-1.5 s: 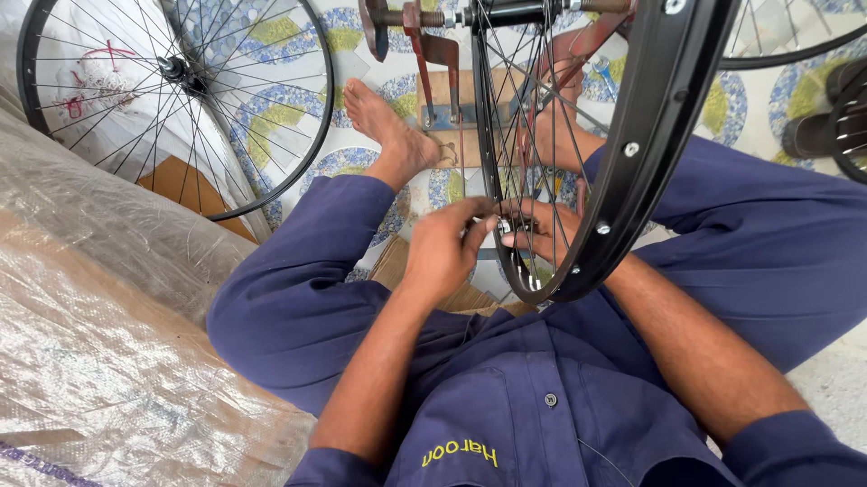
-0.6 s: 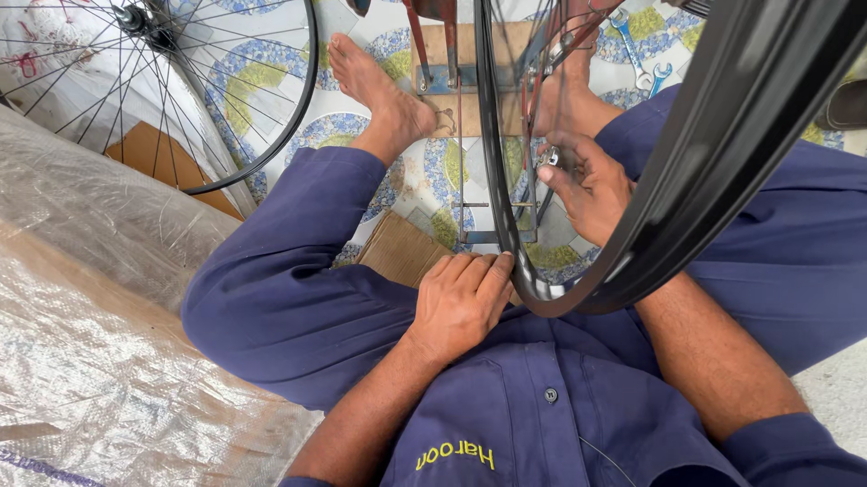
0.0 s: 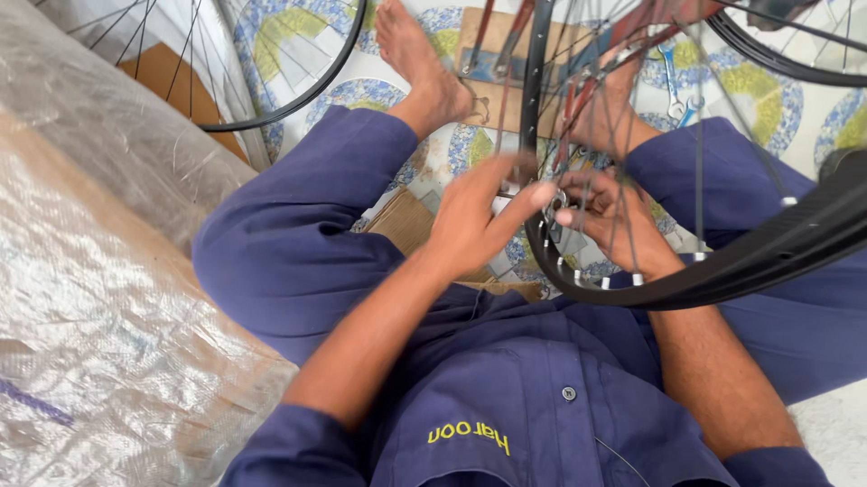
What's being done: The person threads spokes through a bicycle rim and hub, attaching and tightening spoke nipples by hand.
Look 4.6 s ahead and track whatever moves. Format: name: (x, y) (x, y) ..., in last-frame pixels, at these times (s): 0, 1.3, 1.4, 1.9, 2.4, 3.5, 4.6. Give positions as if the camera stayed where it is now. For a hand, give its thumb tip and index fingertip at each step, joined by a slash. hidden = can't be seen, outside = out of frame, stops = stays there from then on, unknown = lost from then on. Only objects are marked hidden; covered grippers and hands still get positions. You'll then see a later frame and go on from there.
round silver spoke wrench: (558, 206) (574, 237) (588, 248) (560, 219) (556, 213) (567, 241) (557, 221)
left hand: (542, 206)/(535, 176) (597, 196)/(583, 156) (608, 193)/(595, 163) (577, 187)/(569, 143) (568, 180)/(568, 170) (569, 240)/(574, 221) (555, 229)/(568, 219)
right hand: (558, 218)/(555, 187) (593, 230)/(571, 200) (613, 242)/(577, 214) (551, 221)/(553, 194) (562, 224)/(563, 204) (569, 283)/(581, 271) (572, 286)/(583, 264)

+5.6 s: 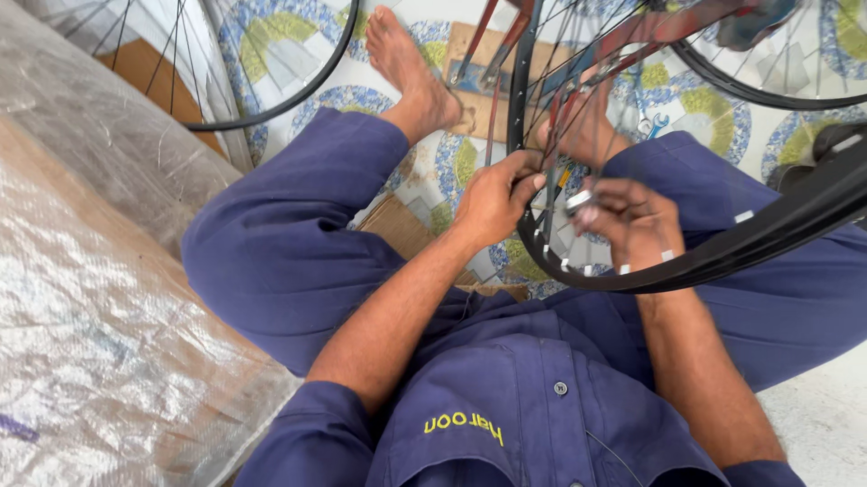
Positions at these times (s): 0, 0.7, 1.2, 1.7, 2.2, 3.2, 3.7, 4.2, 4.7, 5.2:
black spoked bicycle wheel: (671, 142) (660, 139) (661, 124) (658, 120) (633, 126) (649, 180) (647, 181) (666, 175) (638, 179) (638, 179)
round silver spoke wrench: (580, 202) (548, 223) (561, 249) (537, 229) (536, 231) (571, 180) stops
left hand: (541, 177)/(540, 160) (550, 225)/(545, 206) (556, 252)/(564, 229) (552, 239)/(527, 210) (548, 256)/(547, 235) (516, 281)/(526, 251) (517, 279)/(526, 249) (584, 324)/(577, 282) (463, 185)/(442, 200) (459, 193)/(447, 202)
right hand: (573, 221)/(576, 197) (548, 262)/(552, 244) (572, 292)/(576, 276) (555, 285)/(554, 268) (557, 251)/(554, 223) (562, 195)/(577, 165) stops

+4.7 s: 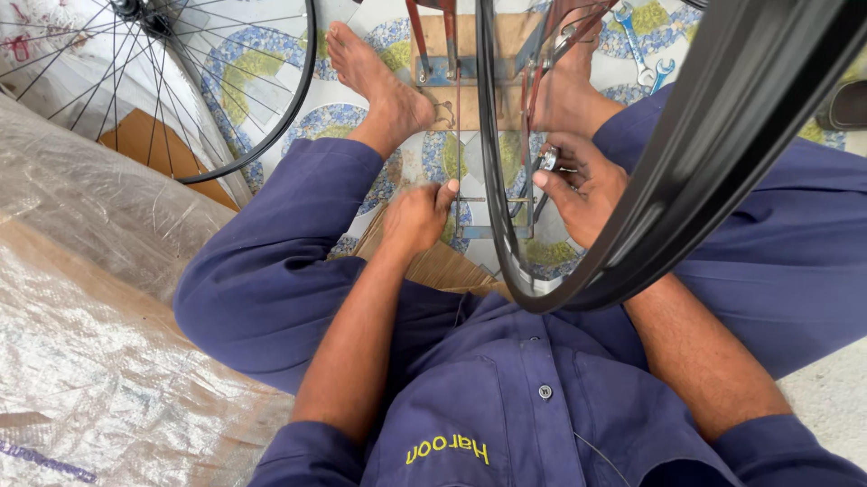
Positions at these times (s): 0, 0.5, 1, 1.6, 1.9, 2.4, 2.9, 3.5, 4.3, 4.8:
black spoked bicycle wheel: (616, 142) (616, 142) (616, 142) (624, 146) (640, 139) (649, 110) (651, 107) (646, 116) (655, 125) (652, 128)
round silver spoke wrench: (547, 160) (551, 162) (546, 164) (547, 163) (526, 190) (523, 195) (521, 201) (521, 214) (533, 224) (530, 232)
left hand: (452, 182)/(438, 198) (451, 189)/(446, 198) (447, 220)/(448, 192) (500, 276)/(501, 242) (487, 252)/(494, 228) (516, 173)/(519, 160) (523, 187)/(539, 172) (536, 215)/(513, 193) (556, 233)/(533, 200) (545, 261)/(539, 226)
right hand: (539, 177)/(551, 143) (542, 177)/(552, 141) (538, 179)/(550, 143) (534, 178)/(546, 139) (524, 204)/(523, 171) (520, 207)/(520, 178) (519, 218)/(526, 191) (542, 256)/(537, 238) (543, 281)/(548, 267) (561, 248)/(559, 221)

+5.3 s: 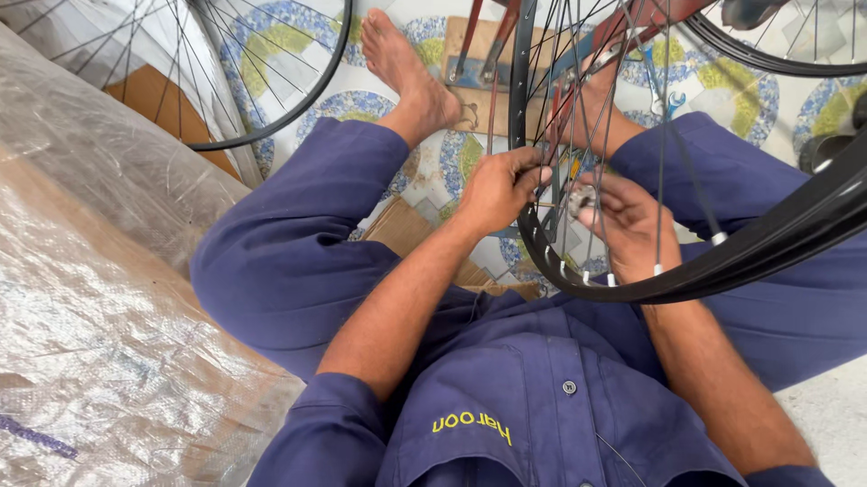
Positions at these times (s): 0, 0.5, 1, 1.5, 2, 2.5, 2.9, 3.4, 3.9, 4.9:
black spoked bicycle wheel: (664, 149) (666, 142) (662, 140) (668, 141) (651, 146) (661, 149) (662, 150) (626, 133) (673, 136) (653, 155)
round silver spoke wrench: (584, 199) (550, 200) (538, 206) (549, 241) (543, 218) (579, 208) (534, 216) (527, 201) (558, 168) (572, 177)
left hand: (546, 175)/(547, 167) (546, 175)/(543, 165) (553, 208)/(534, 174) (550, 247)/(568, 230) (571, 229)/(542, 202) (545, 187)/(542, 182) (547, 194)/(551, 179) (532, 212)/(515, 182) (589, 313)/(580, 273) (516, 282)/(523, 246)
right hand: (571, 219)/(570, 188) (546, 217)/(552, 185) (552, 252)/(558, 227) (564, 293)/(571, 273) (566, 280)/(569, 252) (575, 227)/(579, 206) (539, 221)/(536, 202) (539, 205)/(532, 185) (565, 170)/(568, 155) (578, 172)/(577, 168)

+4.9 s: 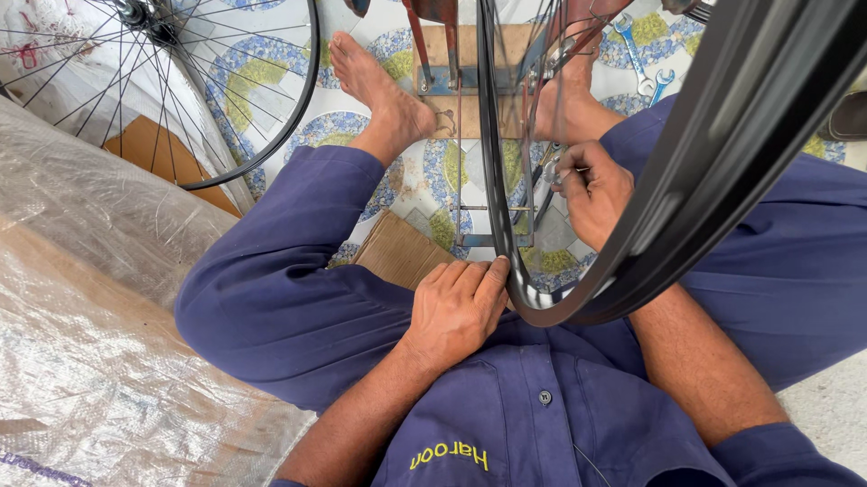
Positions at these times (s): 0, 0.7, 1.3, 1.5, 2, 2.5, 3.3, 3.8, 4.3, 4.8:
black spoked bicycle wheel: (630, 149) (638, 151) (636, 148) (634, 148) (634, 149) (615, 133) (622, 115) (628, 121) (628, 119) (640, 125)
round silver spoke wrench: (559, 174) (543, 202) (542, 205) (542, 204) (553, 190) (517, 213) (513, 203) (532, 211) (508, 200) (503, 201)
left hand: (503, 291)/(504, 256) (521, 313)/(520, 278) (504, 285)/(504, 249) (505, 287)/(506, 250) (505, 285)/(506, 253) (503, 192)/(497, 173) (522, 212)/(497, 187) (496, 167)/(491, 140) (504, 179)/(507, 160) (501, 187)/(512, 173)
right hand: (566, 169)/(565, 165) (542, 202)/(541, 200) (544, 201)/(536, 207) (547, 193)/(536, 206) (552, 192)/(546, 198) (523, 218)/(517, 193) (537, 220)/(525, 196) (530, 201)/(528, 184) (503, 212)/(508, 191) (505, 201)/(509, 193)

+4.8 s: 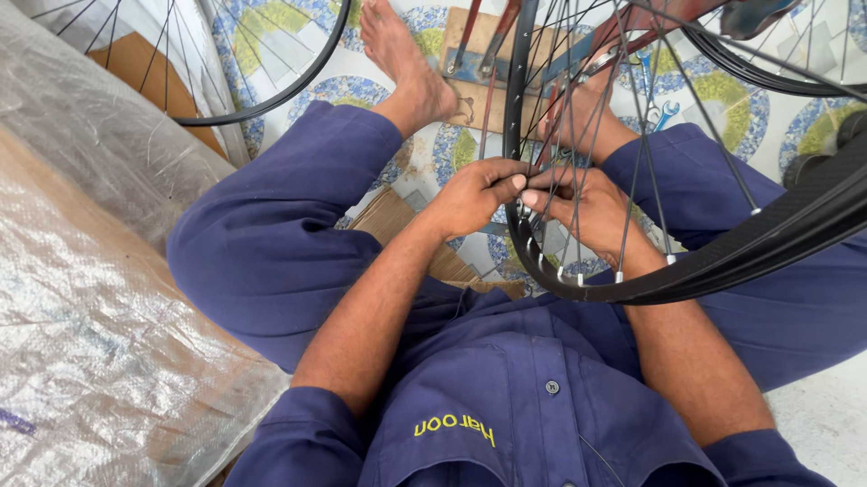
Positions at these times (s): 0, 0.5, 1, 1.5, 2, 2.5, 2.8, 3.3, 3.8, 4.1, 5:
black spoked bicycle wheel: (664, 149) (662, 154) (662, 157) (690, 163) (666, 171) (669, 173) (670, 172) (699, 162) (629, 173) stops
round silver spoke wrench: (523, 198) (526, 206) (519, 201) (562, 175) (565, 180) (562, 181) (564, 180) (561, 177) stops
left hand: (525, 183)/(535, 172) (535, 205)/(539, 189) (528, 208)/(511, 185) (612, 330)/(596, 292) (520, 286)/(526, 253) (521, 286)/(528, 255) (534, 298)/(532, 255) (640, 288)/(658, 189) (486, 212)/(487, 200) (485, 207)/(483, 210) (486, 198)/(490, 201)
right hand: (527, 197)/(529, 191) (538, 210)/(537, 196) (528, 204)/(529, 193) (563, 174)/(569, 162) (569, 178)/(577, 166) (567, 179)/(574, 166) (569, 179)/(577, 166) (570, 172)/(580, 160) (563, 172)/(572, 160) stops

